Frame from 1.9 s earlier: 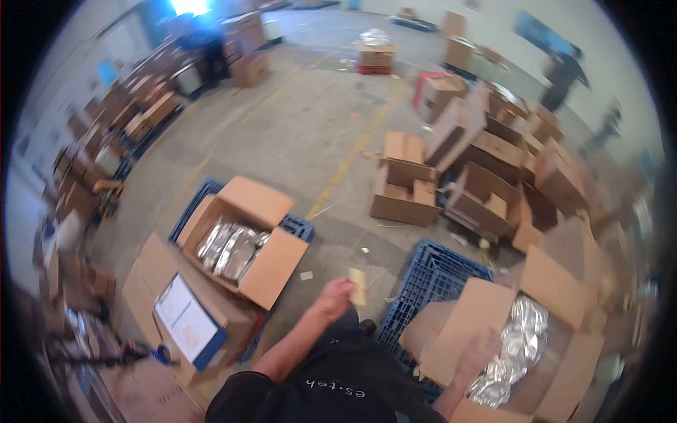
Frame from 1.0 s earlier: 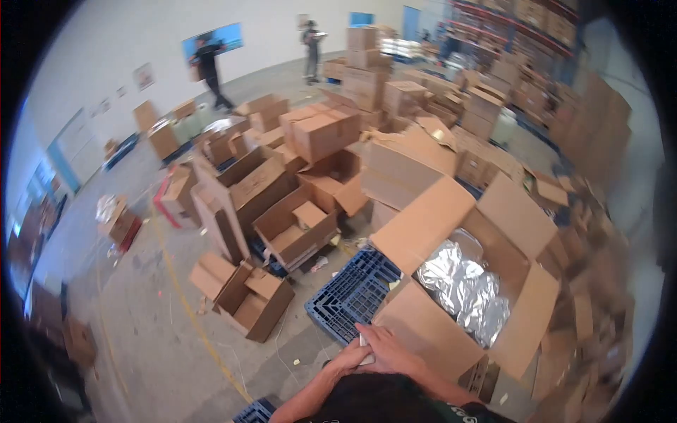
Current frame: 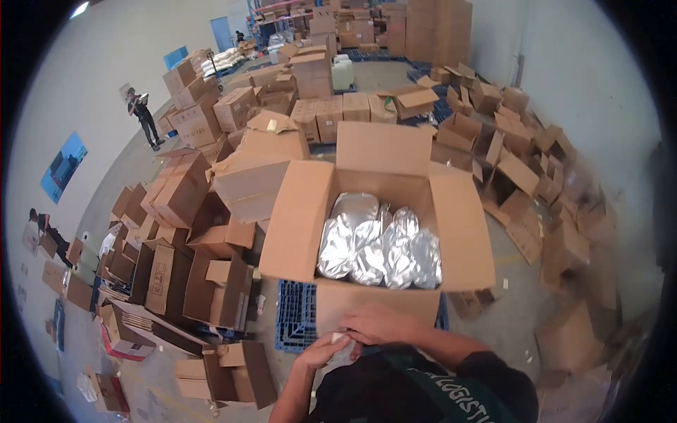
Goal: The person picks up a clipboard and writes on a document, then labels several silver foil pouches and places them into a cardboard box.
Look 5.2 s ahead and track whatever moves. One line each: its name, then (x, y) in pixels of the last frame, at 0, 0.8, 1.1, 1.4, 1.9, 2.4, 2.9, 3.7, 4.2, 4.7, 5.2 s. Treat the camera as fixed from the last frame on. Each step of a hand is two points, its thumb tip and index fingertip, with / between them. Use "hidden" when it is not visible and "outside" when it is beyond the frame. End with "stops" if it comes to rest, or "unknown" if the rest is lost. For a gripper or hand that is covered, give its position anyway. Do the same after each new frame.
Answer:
stack of white labels: (341, 341) (383, 299) (392, 304) (401, 306) (409, 299) (403, 291) (338, 310) (285, 402) (372, 246) (401, 357) outside
silver foil pouch: (355, 210) (355, 210) (355, 210) (355, 210) (355, 210) (355, 210) (355, 210) (357, 208) (367, 154) (351, 370) outside
white sticker label: hidden hidden hidden hidden hidden hidden (334, 279) (261, 385) (320, 207) (374, 352) outside
left hand: (347, 339)/(358, 341) (395, 295)/(395, 295) (402, 302)/(398, 301) (413, 306)/(411, 304) (424, 298)/(418, 292) (414, 285)/(407, 279) (325, 298)/(326, 294) (264, 398)/(261, 394) (361, 230)/(353, 226) (398, 362)/(382, 360) outside
right hand: (351, 340)/(348, 333) (399, 291)/(395, 288) (410, 301)/(406, 298) (422, 305)/(416, 302) (419, 302)/(414, 291) (413, 278)/(412, 274) (396, 211)/(397, 207) (362, 195)/(369, 188) (380, 130)/(393, 127) (379, 309)/(384, 291) outside

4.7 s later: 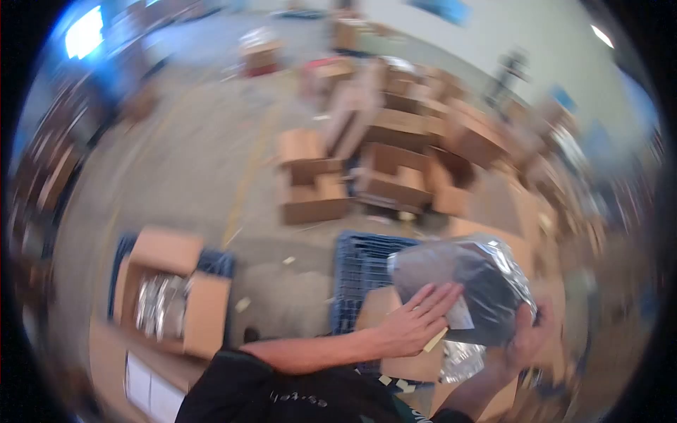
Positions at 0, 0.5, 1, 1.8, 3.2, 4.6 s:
stack of white labels: (435, 339) (188, 363) (171, 393) (168, 372) (412, 376) (432, 298)
silver foil pouch: (463, 290) (178, 292) (177, 315) stops
white sticker label: (457, 312) (174, 291) hidden hidden hidden hidden
left hand: (429, 337)/(434, 322) (191, 367)/(187, 357) (169, 385)/(172, 383) (163, 362)/(173, 361) (415, 389)/(411, 382) (447, 301)/(446, 300)
right hand: (520, 303)/(523, 307) (185, 264)/(190, 269) (167, 288)/(173, 292) (156, 346)/(157, 345) (412, 392)/(412, 385) (492, 320)/(492, 319)

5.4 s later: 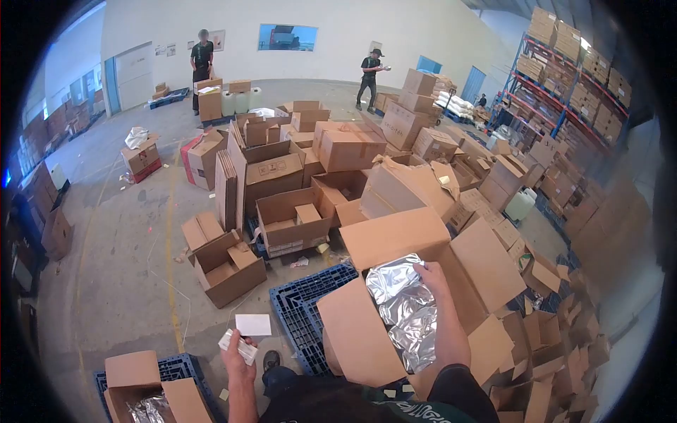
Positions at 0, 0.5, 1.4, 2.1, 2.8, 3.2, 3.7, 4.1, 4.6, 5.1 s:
stack of white labels: (238, 347) (253, 333) (224, 359) (410, 345) (170, 386) (124, 422) (160, 414) (189, 403) (259, 373) (295, 364)
silver foil pouch: (395, 278) (409, 277) (400, 272) (362, 232) (179, 379) (124, 406) (185, 421) stops
white sticker label: (253, 325) (271, 309) (234, 333) (348, 282) hidden hidden hidden hidden hidden hidden
left hand: (236, 331)/(237, 332) (248, 317)/(248, 313) (217, 344)/(216, 339) (390, 326)/(381, 322) (200, 415)/(167, 363) outside/(121, 419) outside (187, 397)/(192, 398) (264, 372)/(273, 372) (308, 367)/(308, 367)
right hand: (414, 266)/(418, 276) (423, 272)/(427, 258) (425, 245)/(429, 246) (417, 103)/(409, 137) (133, 323)/(146, 325) (131, 385)/(128, 382) (246, 379)/(249, 381) (215, 406)/(208, 385) (271, 391)/(264, 363) (316, 368)/(315, 364)

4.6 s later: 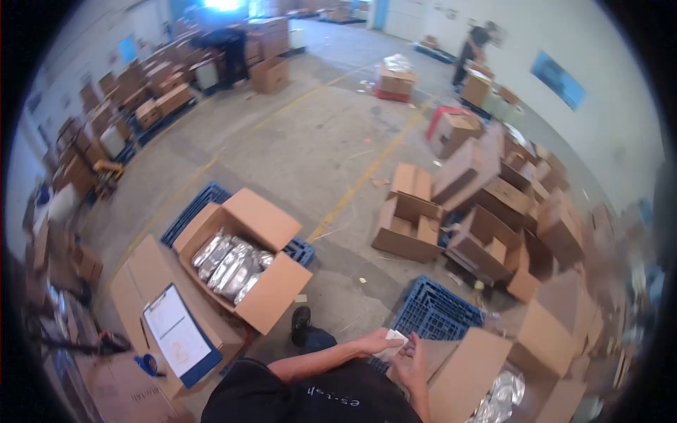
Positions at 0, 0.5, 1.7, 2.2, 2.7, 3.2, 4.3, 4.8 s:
stack of white labels: (397, 338) (436, 361) (466, 375) (461, 343) (435, 329) (451, 320) hidden (218, 233)
silver foil pouch: (510, 391) (510, 391) (510, 391) (510, 391) (503, 384) (549, 411) (367, 308) (247, 233)
white sticker label: hidden hidden (475, 364) (482, 342) (460, 325) (480, 301) (326, 316) (234, 247)
left hand: (402, 342)/(405, 346) (441, 371)/(436, 370) (470, 380)/(473, 374) (474, 337)/(472, 334) (448, 318)/(446, 315) (463, 311)/(460, 304) (313, 289)/(340, 288) (223, 229)/(225, 229)
right hand: (389, 358)/(411, 336) (444, 377)/(444, 373) (470, 378)/(469, 376) (526, 391)/(525, 392) (530, 385)/(521, 391) unknown

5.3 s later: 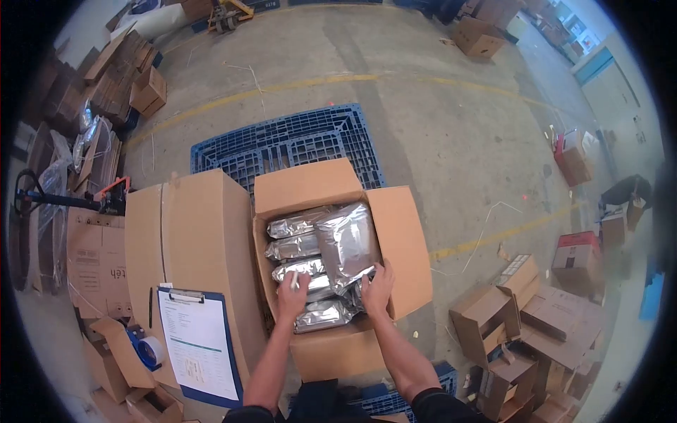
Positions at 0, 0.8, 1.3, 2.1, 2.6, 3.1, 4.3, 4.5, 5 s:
stack of white labels: (294, 280) (346, 240) (374, 350) outside outside outside outside outside hidden
silver foil pouch: (347, 246) (353, 226) (355, 235) stops
left hand: (310, 274)/(305, 277) (355, 241)/(344, 240) (354, 273)/(346, 276) outside outside outside outside outside unknown
right hand: (360, 279)/(381, 259) (358, 234)/(364, 238) (358, 294)/(377, 274) outside outside outside outside outside unknown

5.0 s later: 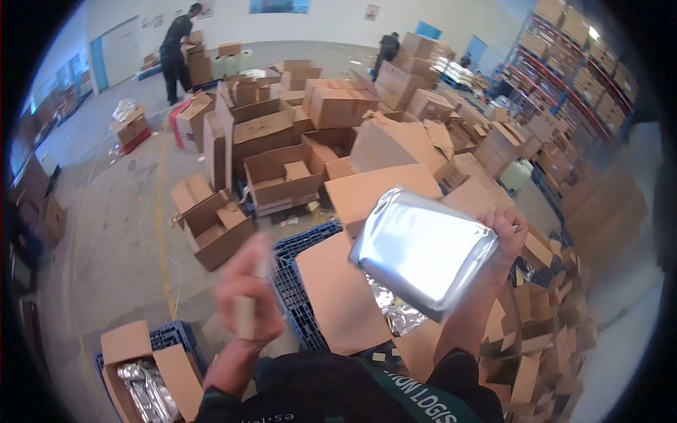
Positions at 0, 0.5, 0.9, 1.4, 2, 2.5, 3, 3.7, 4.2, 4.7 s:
stack of white labels: (244, 316) (281, 375) (179, 396) (168, 393) (159, 390) (161, 399) (160, 399) (204, 364) (262, 336) (277, 348)
silver foil pouch: (425, 252) (254, 301) (123, 359) (139, 371) (141, 374) (134, 380) (142, 375) (146, 368) stops
white sticker label: (263, 257) (241, 304) (117, 363) hidden hidden hidden hidden hidden hidden hidden
left hand: (277, 291)/(269, 281) (273, 369)/(266, 356) (179, 392)/(176, 390) (141, 379)/(150, 381) (159, 393)/(156, 392) (163, 403)/(159, 401) (164, 400)/(159, 401) (199, 354)/(206, 350) (270, 338)/(273, 344) (287, 355)/(286, 359)
right hand: (496, 216)/(501, 234) (276, 216)/(302, 226) (101, 317)/(107, 317) (130, 383)/(129, 378) (134, 379)/(133, 374) (127, 384)/(121, 382) (146, 379)/(135, 376) (207, 372)/(190, 355) (280, 334)/(277, 329) (293, 350)/(295, 346)

